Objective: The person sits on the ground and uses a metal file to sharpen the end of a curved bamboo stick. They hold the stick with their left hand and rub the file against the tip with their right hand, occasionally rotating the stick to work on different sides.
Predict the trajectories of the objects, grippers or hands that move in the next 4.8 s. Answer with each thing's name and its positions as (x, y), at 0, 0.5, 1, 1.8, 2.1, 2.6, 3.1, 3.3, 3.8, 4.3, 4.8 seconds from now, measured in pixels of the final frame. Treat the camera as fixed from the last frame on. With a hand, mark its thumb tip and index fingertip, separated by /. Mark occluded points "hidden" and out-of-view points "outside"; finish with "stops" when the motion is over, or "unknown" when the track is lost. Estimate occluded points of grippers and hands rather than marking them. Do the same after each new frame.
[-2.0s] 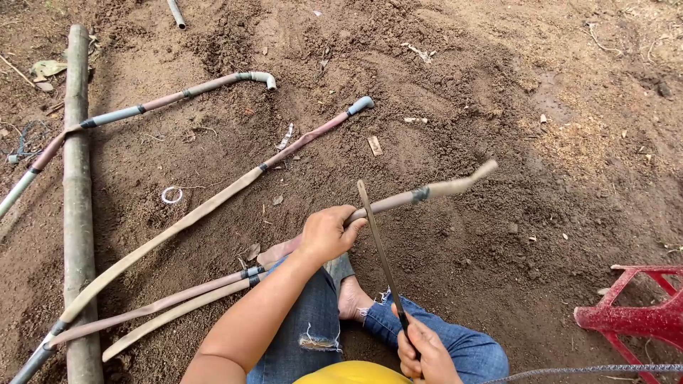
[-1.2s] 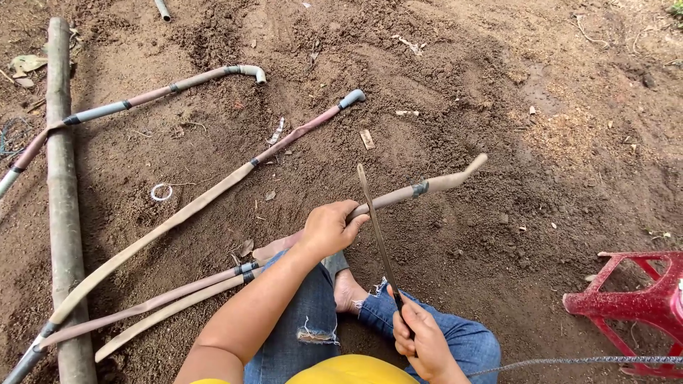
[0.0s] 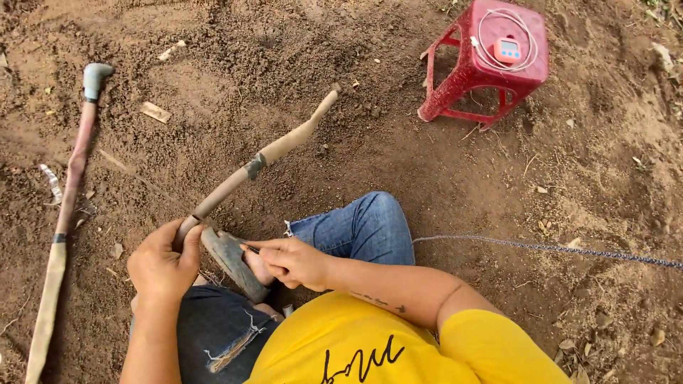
pink and tan hose with taped joint: (192, 222) (186, 224) (184, 222) (211, 214) (180, 213) (183, 203) (203, 222) (178, 227) (190, 225) (195, 222) (190, 219)
thin saw-like metal file with black handle: (187, 209) (184, 213) (182, 211) (223, 204) (234, 206) (237, 198) (234, 218) (228, 227) (235, 227) stops
left hand: (193, 227)/(182, 222) (188, 228)/(179, 226) (189, 226)/(180, 225) (217, 226)/(213, 221) (184, 221)/(182, 222) (186, 208)/(190, 212) (213, 231)/(203, 240) (186, 233)/(181, 239) (198, 229)/(191, 229) (199, 227)/(196, 227) (197, 223)/(191, 223)
right hand: (263, 255)/(241, 248) (259, 257)/(237, 252) (263, 254)/(244, 247) (283, 236)/(263, 235) (292, 237)/(272, 237) (295, 230)/(276, 230) (289, 247)/(269, 246) (294, 256)/(276, 254) (305, 266)/(286, 259) stops

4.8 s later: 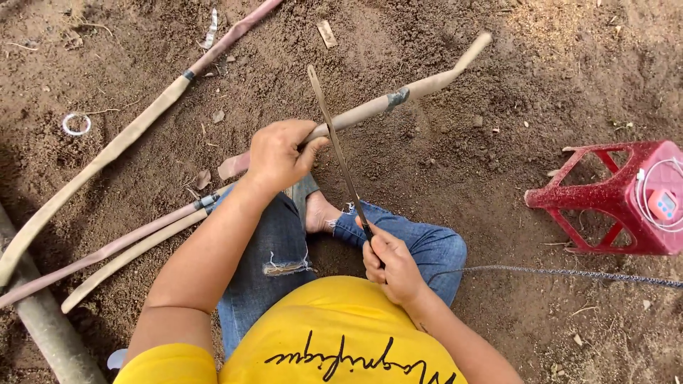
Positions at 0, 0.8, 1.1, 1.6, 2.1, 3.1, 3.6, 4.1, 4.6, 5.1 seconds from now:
pink and tan hose with taped joint: (321, 130) (337, 141) (318, 125) (334, 138) (347, 140) (353, 157) (342, 139) (306, 128) (312, 135) (311, 133)
thin saw-like metal file with black handle: (341, 160) (348, 147) (342, 166) (343, 141) (360, 144) (361, 146) (350, 137) (347, 139) (336, 157) (336, 162)
left hand: (325, 138)/(318, 134) (337, 149)/(330, 143) (321, 133)/(313, 129) (333, 147)/(327, 141) (344, 151)/(343, 137) (347, 164)/(347, 179) (336, 150)/(327, 143) (313, 140)/(296, 145) (317, 147)/(298, 143) (315, 145)/(297, 140)
right hand: (375, 234)/(358, 216) (377, 217)/(357, 200) (374, 235)/(356, 216) (367, 217)/(351, 198) (379, 193)/(366, 159) (377, 192)/(363, 160) (367, 181)/(353, 165) (375, 212)/(359, 200) (375, 225)/(357, 217) (372, 228)/(353, 222)

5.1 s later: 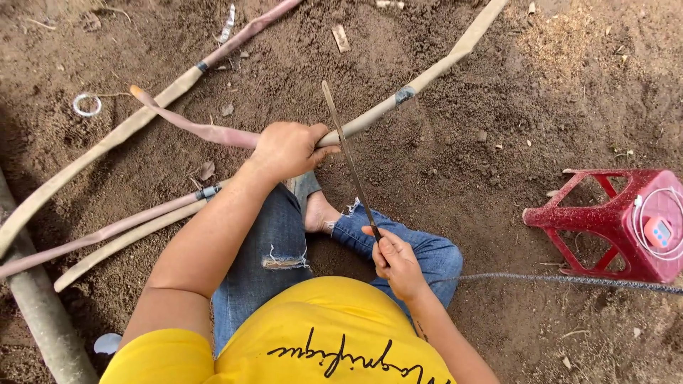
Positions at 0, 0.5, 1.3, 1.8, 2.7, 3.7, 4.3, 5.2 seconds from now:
pink and tan hose with taped joint: (331, 139) (337, 138) (337, 134) (342, 138) (350, 145) (351, 138) stops
thin saw-like metal file with black handle: (352, 169) (354, 159) (358, 163) (362, 167) (362, 151) (366, 160) stops
left hand: (334, 151)/(317, 145) (335, 152)/(321, 144) (325, 147)/(325, 141) (329, 150)/(329, 146) (338, 156)/(337, 150) (335, 150)/(333, 144) stops
right hand: (383, 237)/(364, 229) (381, 220)/(362, 211) (381, 224)/(362, 215) (386, 230)/(368, 220) (383, 213)/(364, 209) (385, 216)/(364, 217) (384, 217)/(365, 220) (384, 216)/(364, 224)

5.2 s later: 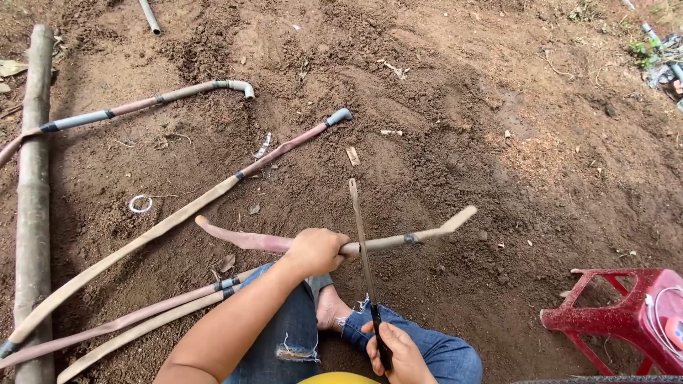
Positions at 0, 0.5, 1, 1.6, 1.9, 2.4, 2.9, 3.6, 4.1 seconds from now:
pink and tan hose with taped joint: (352, 247) (350, 247) (349, 246) (348, 243) (348, 249) (347, 250) (336, 237) (332, 231) (332, 229)
thin saw-like metal file with black handle: (367, 272) (367, 276) (364, 275) (362, 275) (361, 266) (361, 262) (353, 270) (357, 280) (357, 273)
left hand: (339, 258)/(337, 252) (339, 257)/(337, 252) (335, 256)/(334, 250) (332, 253)/(335, 248) (334, 258)/(334, 253) (332, 258)/(333, 253) (324, 249)/(325, 245) (322, 242)/(322, 238) (323, 240)/(323, 238)

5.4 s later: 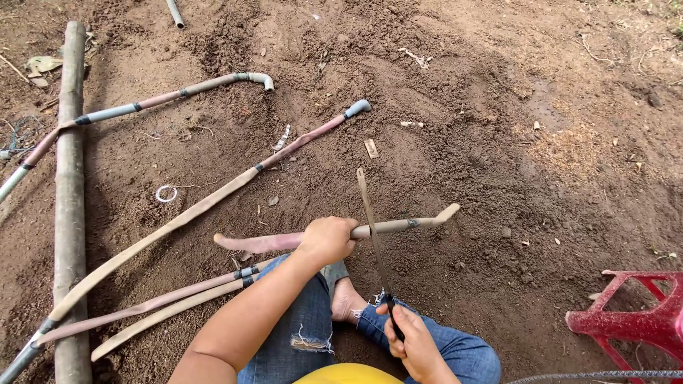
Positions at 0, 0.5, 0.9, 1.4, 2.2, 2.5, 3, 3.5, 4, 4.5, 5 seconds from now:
pink and tan hose with taped joint: (363, 231) (368, 239) (372, 246) (370, 241) (357, 229) (367, 246) (357, 241) (359, 238) (359, 235) (351, 227) (351, 230)
thin saw-like metal file with black handle: (378, 251) (381, 248) (383, 238) (381, 236) (382, 262) (381, 256) (380, 265) (382, 251) (375, 241) (363, 246) (363, 246)
left hand: (348, 242)/(349, 238) (353, 249)/(354, 244) (357, 255)/(356, 250) (356, 251)/(355, 245) (344, 243)/(345, 239) (354, 256)/(354, 253) (354, 254)/(347, 250) (358, 247)/(353, 234) (361, 245)/(350, 237) (354, 234)/(344, 230) (354, 238)/(344, 235)
right hand: (398, 306)/(379, 311) (398, 303)/(379, 306) (398, 293)/(380, 296) (397, 290)/(378, 292) (403, 321)/(385, 325) (403, 324)/(385, 329) (408, 334)/(391, 340) (407, 334)/(388, 335) (393, 313)/(375, 317) (388, 325)/(371, 330) (384, 327)/(367, 331)

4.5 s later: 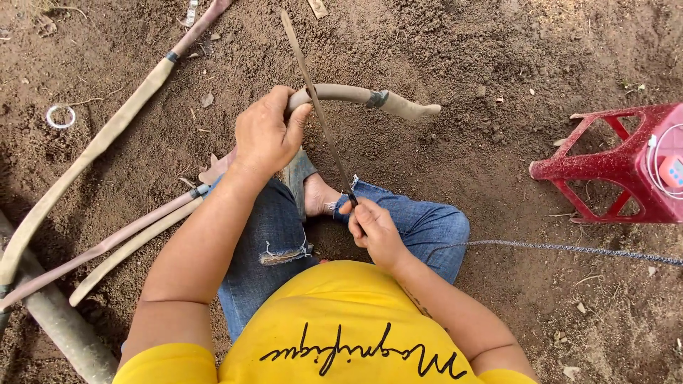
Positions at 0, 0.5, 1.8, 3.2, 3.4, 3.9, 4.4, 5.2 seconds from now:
pink and tan hose with taped joint: (301, 98) (303, 102) (323, 122) (304, 89) (325, 113) (308, 110) (308, 111) (295, 95)
thin saw-like metal file with black handle: (322, 119) (322, 120) (335, 110) (326, 116) (329, 92) (310, 85) (311, 85) (307, 110)
left hand: (306, 108)/(294, 103) (308, 112)/(295, 109) (326, 132)/(310, 130) (311, 102)/(291, 109) (332, 126)/(307, 129) (316, 119)/(294, 121) (317, 120)/(295, 122) (303, 101)/(283, 113)
right hand: (359, 203)/(342, 209) (355, 205)/(338, 211) (355, 177)/(333, 182) (353, 189)/(338, 195) (356, 178)/(341, 185) (342, 175)/(326, 180) (343, 179)/(328, 182) (343, 192)/(331, 191)

